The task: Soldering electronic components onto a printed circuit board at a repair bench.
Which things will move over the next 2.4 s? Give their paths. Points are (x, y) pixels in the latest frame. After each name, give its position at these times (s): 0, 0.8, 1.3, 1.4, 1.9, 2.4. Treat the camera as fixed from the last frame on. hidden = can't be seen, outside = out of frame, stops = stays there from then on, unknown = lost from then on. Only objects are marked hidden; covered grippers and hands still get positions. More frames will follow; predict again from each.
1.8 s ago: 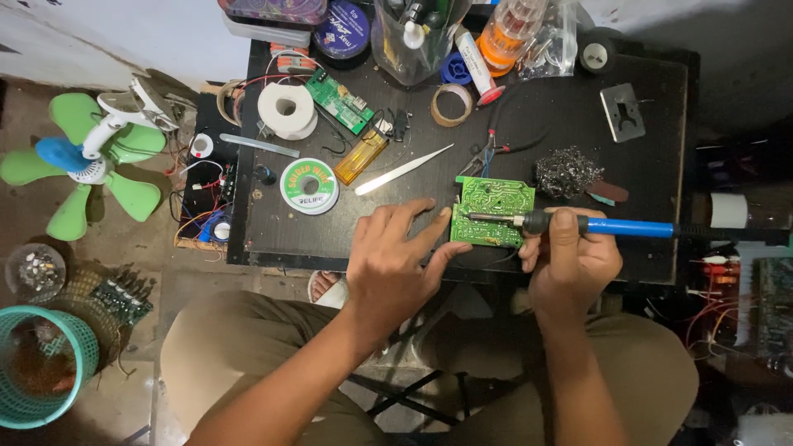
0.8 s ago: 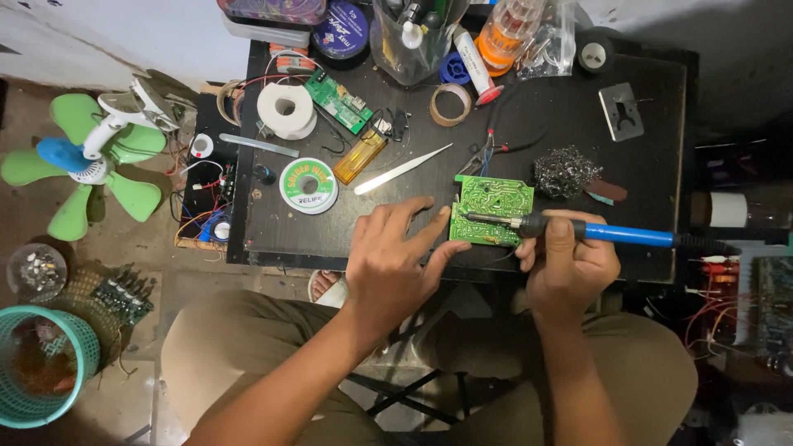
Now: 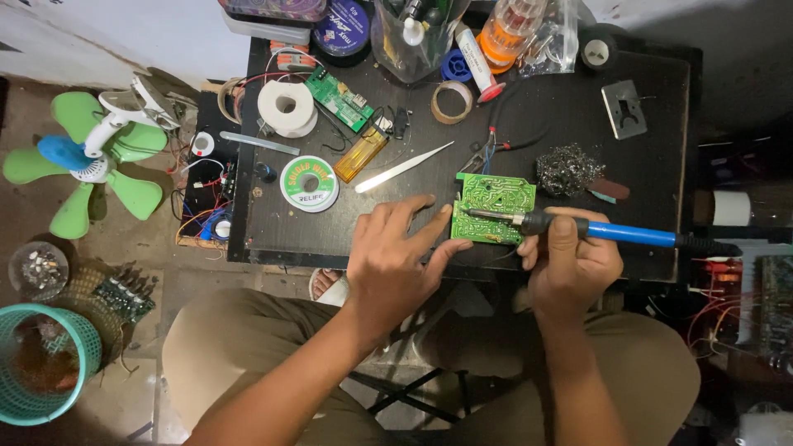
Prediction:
blue-handled soldering iron: (586, 228) (587, 226) (587, 223) (586, 222) (585, 209) (587, 212)

